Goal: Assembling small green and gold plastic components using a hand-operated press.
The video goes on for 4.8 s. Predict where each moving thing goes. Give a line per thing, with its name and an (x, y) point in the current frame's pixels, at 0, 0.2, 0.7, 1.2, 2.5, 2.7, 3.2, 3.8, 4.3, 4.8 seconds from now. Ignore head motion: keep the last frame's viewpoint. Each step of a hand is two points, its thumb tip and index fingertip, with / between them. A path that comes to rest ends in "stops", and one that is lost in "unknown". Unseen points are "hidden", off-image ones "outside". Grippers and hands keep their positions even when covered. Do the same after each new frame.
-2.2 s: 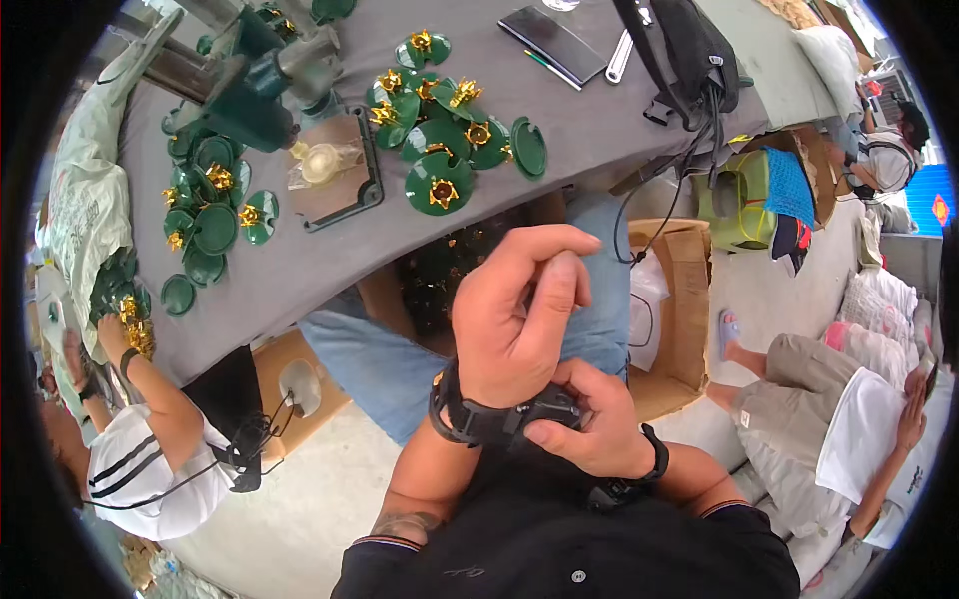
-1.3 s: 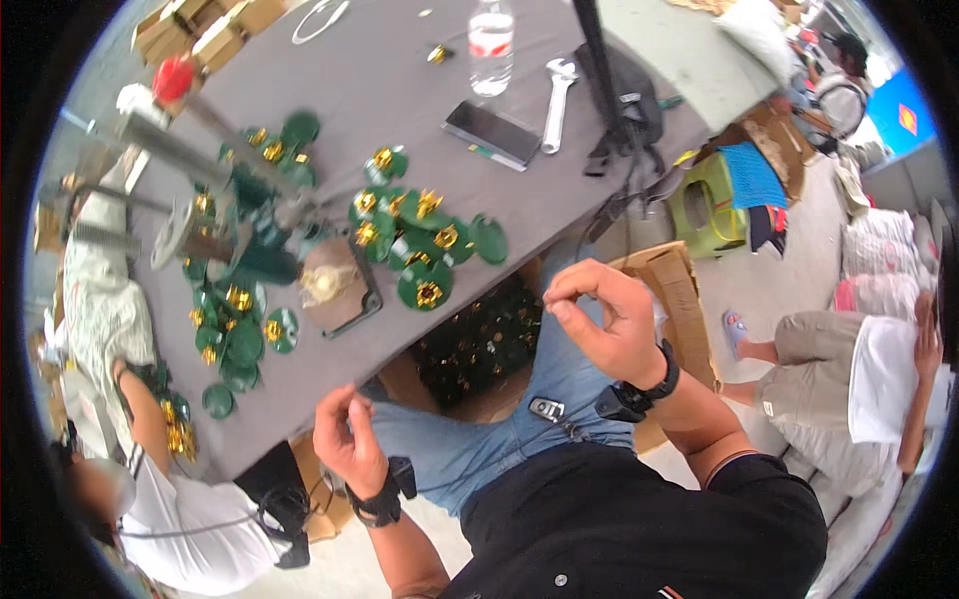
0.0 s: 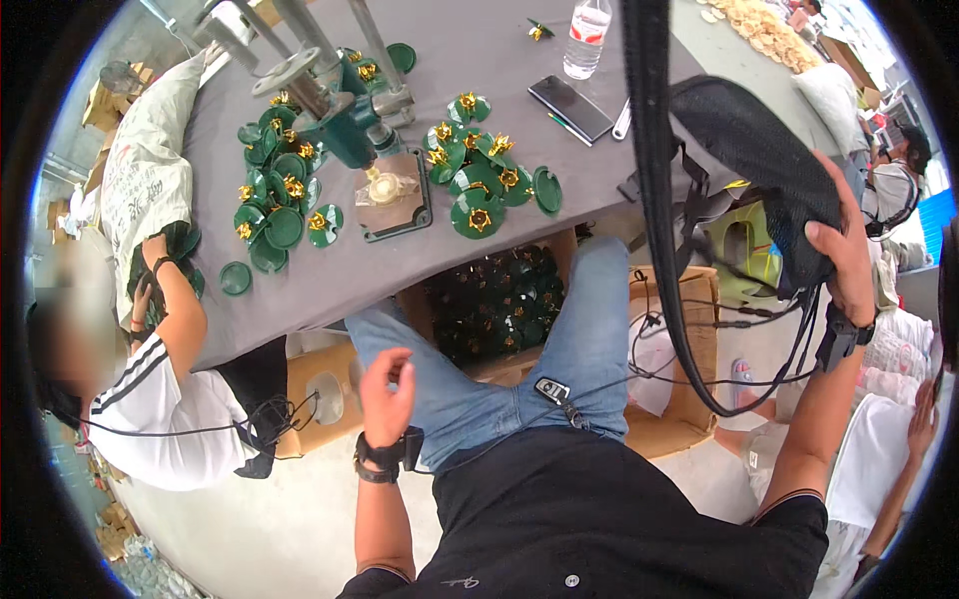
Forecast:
black waist bag: (764, 165) (748, 221) (490, 467) (463, 456) (407, 445) stops
green hand press with red-knobbed lever: (343, 132) (343, 132) (343, 132) (343, 132) (343, 132) (341, 132) (325, 140) (337, 135) (318, 139) (327, 139)
green disc with gold flower: (324, 225) (324, 225) (324, 225) (324, 225) (340, 216) (338, 203) (390, 186) (382, 185) (382, 185) (390, 185)
left hand: (413, 367)/(412, 353) (473, 382)/(475, 368) (405, 430)/(416, 380) (440, 486)/(442, 447) (343, 216)/(330, 210) (348, 204)/(336, 194) (403, 194)/(385, 182) (384, 199)/(378, 195) (399, 207)/(367, 180) (398, 186)/(382, 176)
right hand: (817, 227)/(812, 152) (806, 288)/(801, 199) (584, 491)/(520, 453) (557, 430)/(511, 406) outside outside outside (336, 32)/(343, 24) outside/(296, 1) outside

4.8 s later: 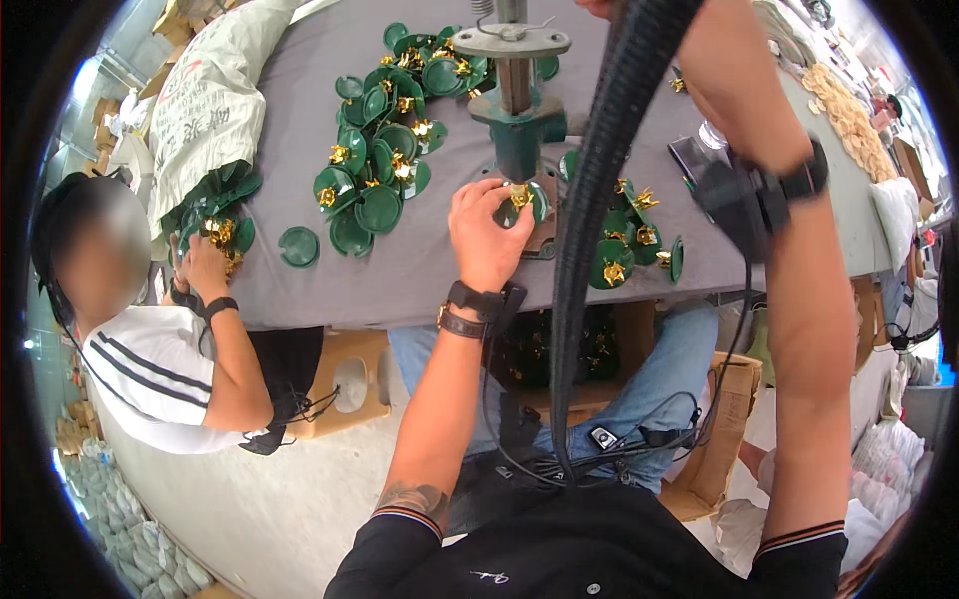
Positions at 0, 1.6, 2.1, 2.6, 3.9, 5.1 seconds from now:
green hand press with red-knobbed lever: (518, 141) (515, 138) (539, 143) (527, 135) (520, 135) (512, 139)
green disc with gold flower: hidden (508, 214) (532, 205) hidden hidden hidden
left hand: (527, 205)/(512, 188) (509, 218)/(498, 200) (535, 205)/(519, 184) (599, 249)/(585, 233) (522, 216)/(513, 199) (525, 207)/(506, 194)
right hand: outside outside (602, 319)/(596, 324) outside outside (642, 76)/(634, 57)

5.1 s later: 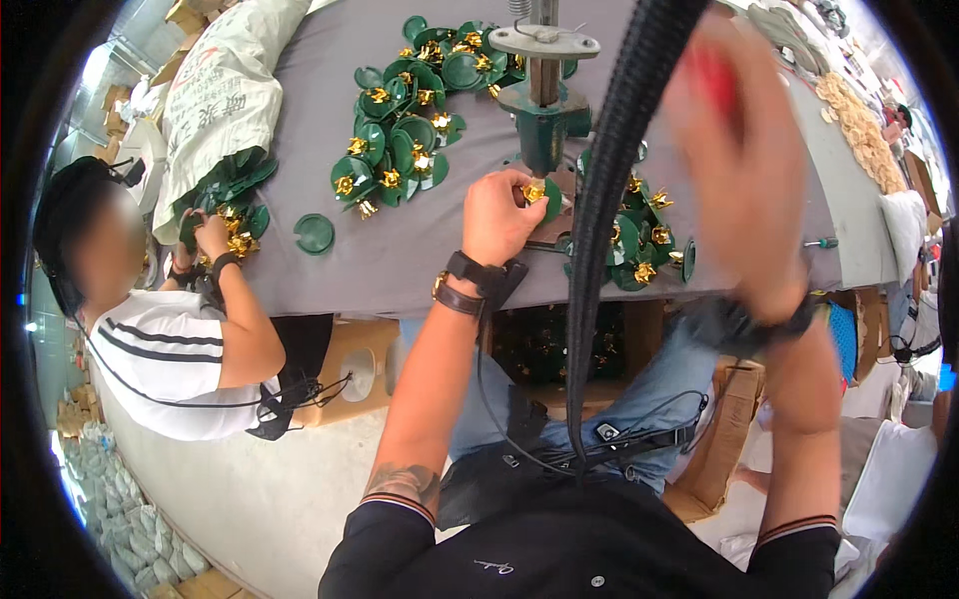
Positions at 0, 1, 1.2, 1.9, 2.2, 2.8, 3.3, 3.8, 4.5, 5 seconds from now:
green disc with gold flower: hidden (378, 235) (381, 237) (359, 226) stops
green disc with gold flower: hidden hidden hidden (539, 185) (551, 191) (551, 278) hidden hidden hidden hidden
green disc with gold flower: hidden hidden hidden hidden hidden hidden (484, 217) (513, 194) (555, 192) (517, 190)
left hand: (549, 200)/(531, 186) (389, 263)/(380, 241) (389, 243)/(372, 235) (557, 196)/(532, 180) (560, 207)/(546, 179) (555, 272)/(548, 254) (485, 237)/(478, 215) (520, 193)/(513, 168) (559, 196)/(546, 163) (525, 188)/(507, 184)
right hand: (678, 81)/(671, 63) outside outside outside (596, 317)/(598, 317) outside outside outside (601, 301)/(601, 300) outside

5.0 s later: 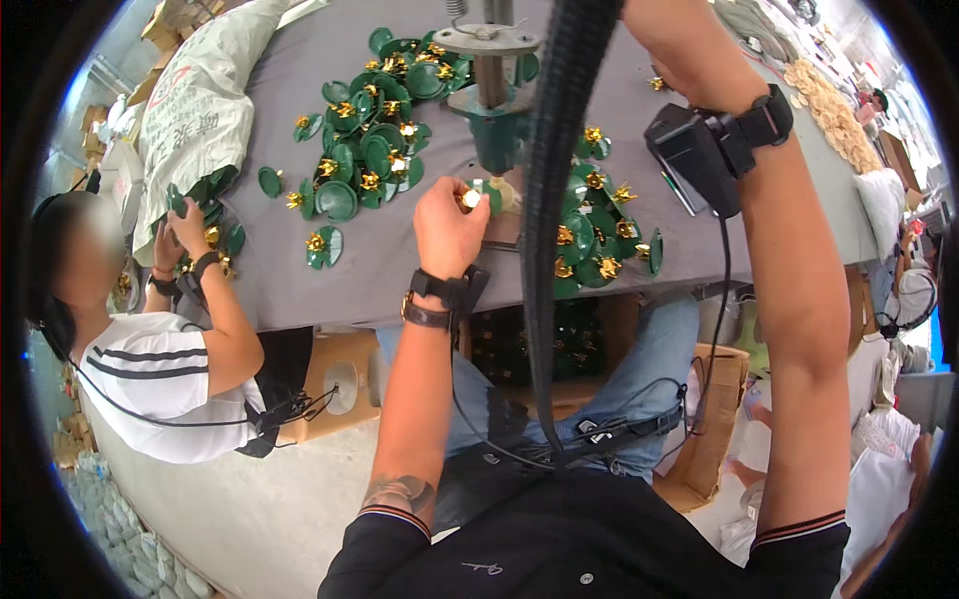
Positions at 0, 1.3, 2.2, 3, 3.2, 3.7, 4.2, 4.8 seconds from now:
green hand press with red-knobbed lever: (496, 129) (504, 130) (488, 136) (509, 133) (511, 131) (507, 134) (565, 205) (575, 208)
green disc with gold flower: (324, 247) (503, 195) (503, 201) hidden hidden hidden hidden hidden
left hand: (487, 195)/(469, 193) (509, 203)/(493, 192) (505, 212)/(488, 190) (471, 280)/(464, 275) (542, 352)/(536, 342) (542, 232)/(497, 175) (579, 284)/(539, 238) (360, 220)/(349, 211)
right hand: outside outside (601, 149)/(599, 103) outside outside outside outside outside

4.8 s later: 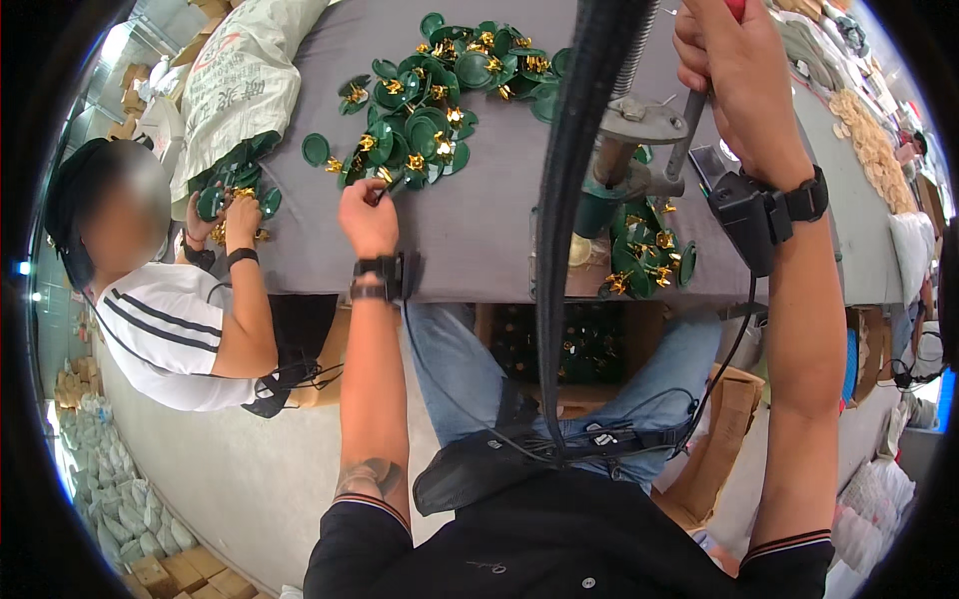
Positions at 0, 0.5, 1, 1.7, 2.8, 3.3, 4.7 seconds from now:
green hand press with red-knobbed lever: (602, 202) (611, 201) (601, 198) (597, 191) (602, 193) (622, 195) (595, 196)
green disc with gold flower: (390, 181) (441, 222) (575, 250) (579, 241) (572, 244) (572, 244) (568, 270)
left hand: (392, 198)/(382, 188) (444, 227)/(432, 214) (576, 253)/(568, 234) (584, 250)/(567, 244) (517, 221)/(519, 197) (501, 237)/(496, 215) (570, 291)/(567, 259)

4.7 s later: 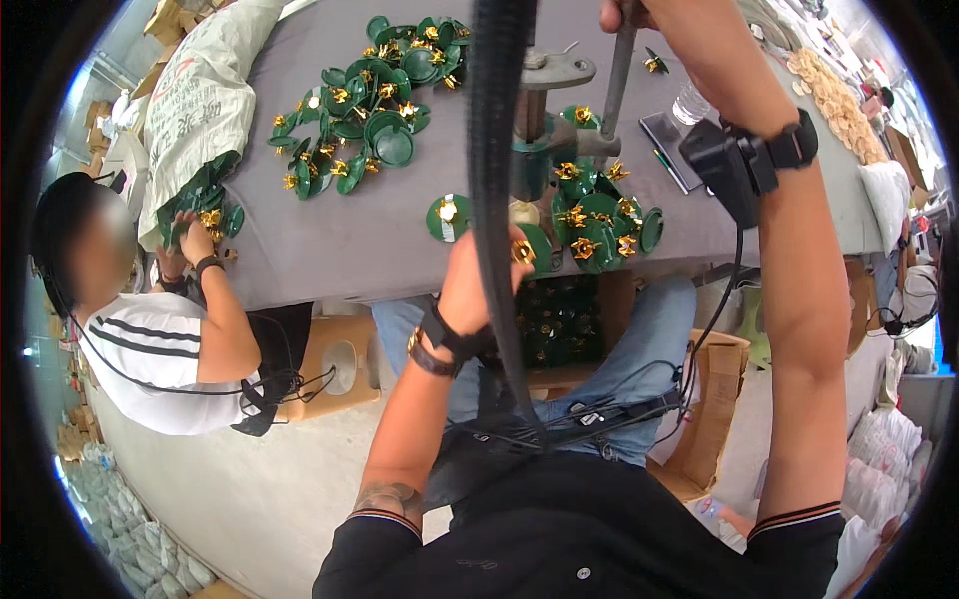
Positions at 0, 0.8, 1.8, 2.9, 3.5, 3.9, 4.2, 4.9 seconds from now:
green disc with gold flower: (448, 217) (519, 221) (531, 238) hidden hidden hidden hidden hidden
green disc with gold flower: hidden hidden hidden (502, 225) (528, 218) (529, 217) (530, 226) hidden
left hand: (531, 269)/(525, 238) (526, 228)/(516, 210) (538, 247)/(524, 231) (489, 232)/(480, 210) (538, 224)/(513, 209) (539, 223)/(511, 212) (543, 241)/(519, 233) (347, 171)/(334, 177)
right hand: outside outside outside outside (673, 23)/(653, 25) (601, 350)/(595, 360) outside outside

